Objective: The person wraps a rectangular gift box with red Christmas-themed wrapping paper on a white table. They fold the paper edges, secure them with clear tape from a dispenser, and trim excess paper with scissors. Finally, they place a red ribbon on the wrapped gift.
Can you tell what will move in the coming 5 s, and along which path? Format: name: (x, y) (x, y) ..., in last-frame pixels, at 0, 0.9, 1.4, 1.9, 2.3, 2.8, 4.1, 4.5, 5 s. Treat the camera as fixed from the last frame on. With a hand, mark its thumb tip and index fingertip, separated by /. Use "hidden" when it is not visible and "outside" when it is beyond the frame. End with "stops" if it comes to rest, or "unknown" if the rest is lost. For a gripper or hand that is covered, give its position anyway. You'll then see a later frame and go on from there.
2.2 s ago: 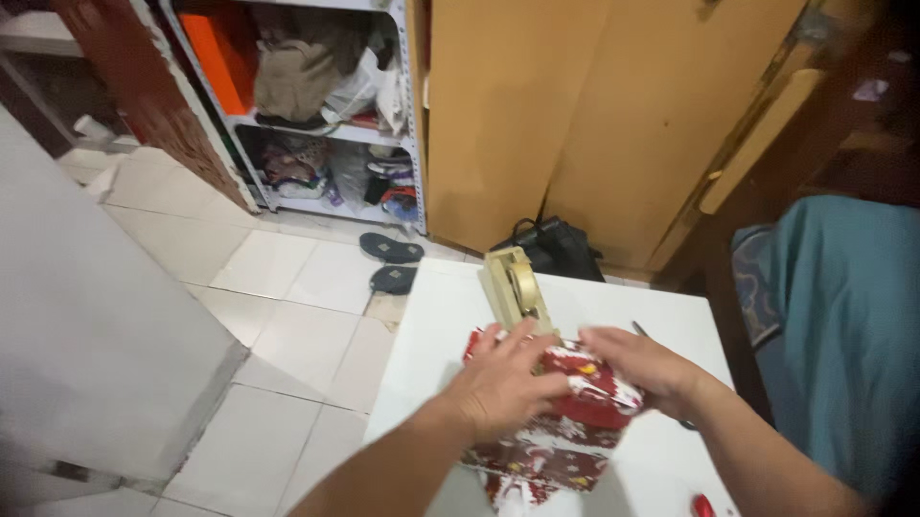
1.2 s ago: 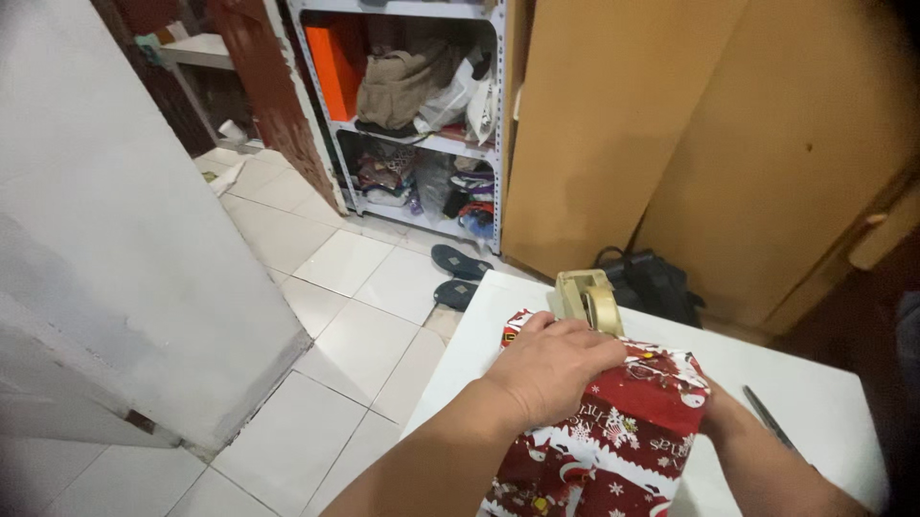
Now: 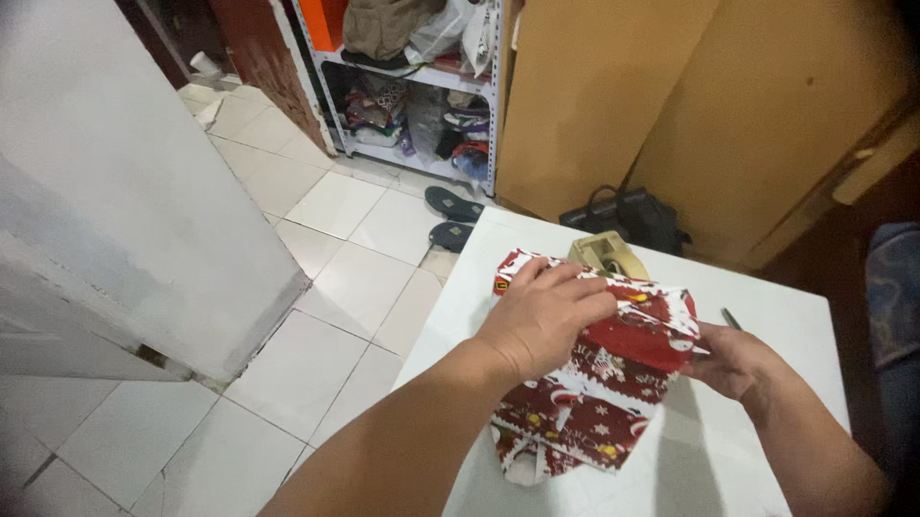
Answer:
left hand: (572, 320)/(605, 310) (577, 332)/(613, 322) (587, 337)/(611, 337) (592, 336)/(614, 339) (590, 345)/(613, 347) (599, 346)/(601, 335) (550, 333)/(566, 304) (545, 313)/(559, 286) (549, 314)/(562, 286)
right hand: (683, 320)/(670, 327) (700, 394)/(706, 401) (643, 294)/(663, 311) (642, 329)/(655, 329) (662, 341)/(718, 311) (615, 316)/(609, 306) (724, 262)/(716, 260) (663, 327)/(655, 321) (651, 312)/(646, 314)

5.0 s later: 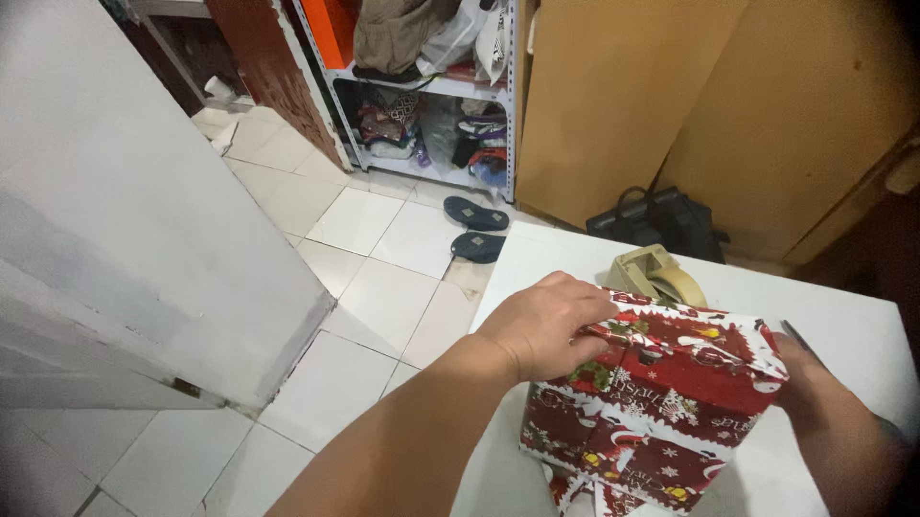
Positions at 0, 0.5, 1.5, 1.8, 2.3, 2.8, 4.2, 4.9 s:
gift box in red Christmas wrapping paper: (644, 405) (648, 401) (658, 405) (653, 398) (655, 410) (648, 414) (572, 376) (607, 383)
left hand: (599, 344)/(612, 312) (606, 347)/(616, 314) (609, 356)/(620, 320) (612, 359)/(619, 327) (622, 370)/(612, 310) (624, 372)/(623, 322) (541, 351)/(501, 330) (532, 399)/(477, 382)
right hand: (700, 326)/(693, 327) (770, 359)/(751, 367) (744, 411)/(756, 410) (841, 384)/(841, 396) (633, 321)/(661, 357) (625, 338)/(654, 340) (730, 420)/(768, 476) (694, 393)/(714, 359)

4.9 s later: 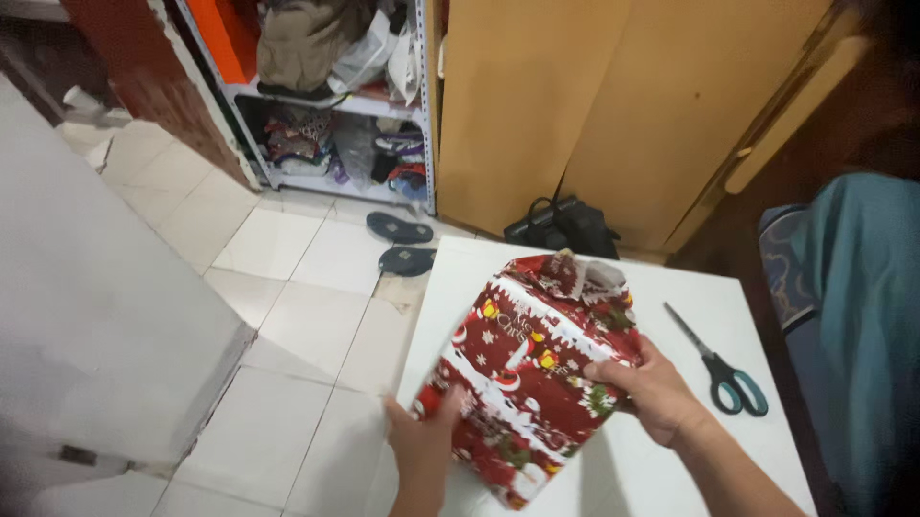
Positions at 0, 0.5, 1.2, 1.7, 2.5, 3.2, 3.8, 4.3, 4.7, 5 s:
gift box in red Christmas wrapping paper: (525, 373) (552, 374) (555, 360) (560, 359) (559, 368) (558, 363) (553, 362) (561, 367) (562, 366) (556, 361)
left hand: (462, 400)/(411, 392) (542, 339)/(512, 274) (522, 324)/(524, 308) (541, 339)/(546, 327) (536, 359)/(562, 325) (509, 333)/(496, 318) (533, 325)/(527, 306) (562, 293)/(548, 292) (534, 343)/(542, 309) (546, 362)/(557, 325)
right hand: (591, 371)/(605, 339) (615, 313)/(606, 325) (563, 354)/(560, 319) (580, 352)/(566, 305) (576, 294)/(540, 252) (534, 352)/(512, 328) (551, 381)/(524, 337) (547, 375)/(522, 351) (563, 364)/(531, 341) (574, 341)/(561, 329)

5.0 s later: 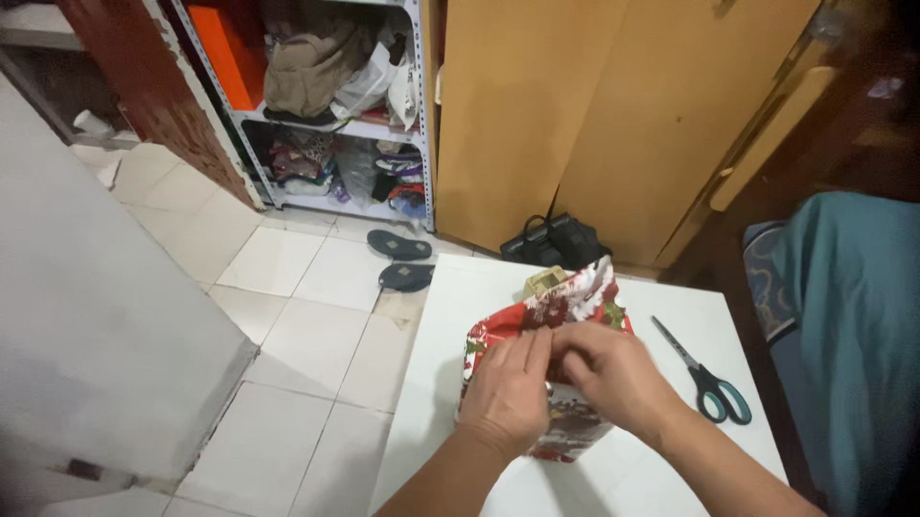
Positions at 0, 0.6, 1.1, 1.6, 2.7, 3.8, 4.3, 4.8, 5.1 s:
left hand: (539, 378)/(549, 341) (540, 389)/(555, 360) (545, 390)/(561, 363) (543, 386)/(554, 366) (544, 387)/(565, 357) (558, 390)/(560, 372) (556, 387)/(562, 367) (562, 407)/(560, 358) (560, 403)/(557, 371)
right hand: (566, 357)/(553, 345) (615, 339)/(629, 340) (600, 335)/(610, 327) (575, 363)/(561, 345) (572, 307)/(576, 288) (554, 310)/(517, 309) (553, 290)/(557, 262) (596, 355)/(599, 349) (577, 339)/(569, 327)

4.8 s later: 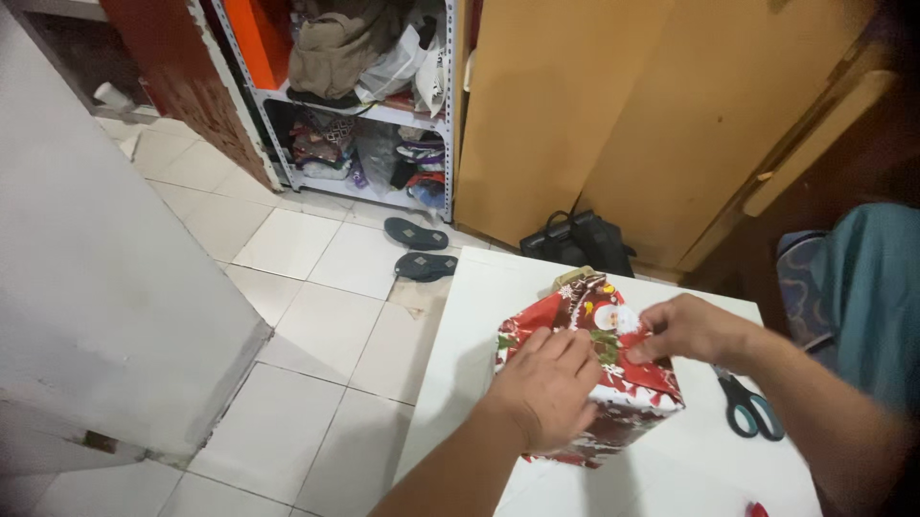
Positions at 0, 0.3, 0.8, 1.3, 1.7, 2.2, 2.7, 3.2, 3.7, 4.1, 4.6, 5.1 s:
gift box in red Christmas wrapping paper: (586, 379) (585, 380) (577, 386) (574, 392) (575, 392) (572, 394) (573, 392) (574, 397) (567, 395) (566, 397) (575, 385) (569, 387)
left hand: (594, 410)/(593, 359) (591, 405)/(589, 373) (591, 391)/(590, 358) (578, 318)/(588, 305) (587, 350)/(594, 310) (590, 346)/(587, 319) (592, 334)/(589, 323) (564, 335)/(577, 318) (578, 397)/(579, 342) (573, 381)/(572, 358) (577, 373)/(583, 345) (580, 382)/(572, 364)
right hand: (627, 359)/(629, 353) (609, 341)/(600, 328) (607, 348)/(592, 334) (609, 338)/(598, 323) (632, 333)/(610, 321) (627, 331)/(606, 320) (602, 340)/(603, 318) (595, 342)/(603, 320) (595, 354)/(600, 349) (600, 382)/(593, 359) (610, 383)/(597, 348) (621, 367)/(624, 360)

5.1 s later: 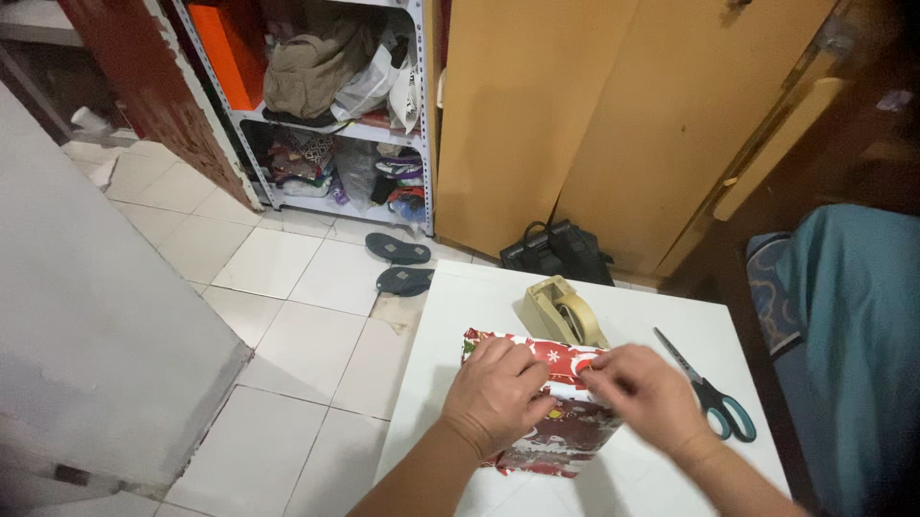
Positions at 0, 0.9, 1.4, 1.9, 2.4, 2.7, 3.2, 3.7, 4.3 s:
left hand: (549, 397)/(541, 379) (547, 359)/(538, 337) (545, 362)/(535, 343) (545, 366)/(534, 347) (547, 382)/(541, 362) (547, 376)/(538, 357) (548, 369)/(536, 354) (549, 376)/(539, 361) (552, 384)/(533, 346)
right hand: (592, 379)/(596, 371) (626, 372)/(622, 369) (646, 365)/(639, 372) (632, 393)/(629, 403) (643, 419)/(654, 434) (646, 395)/(657, 411) (634, 391)/(636, 395) (691, 330)/(687, 344) (550, 348)/(547, 352)

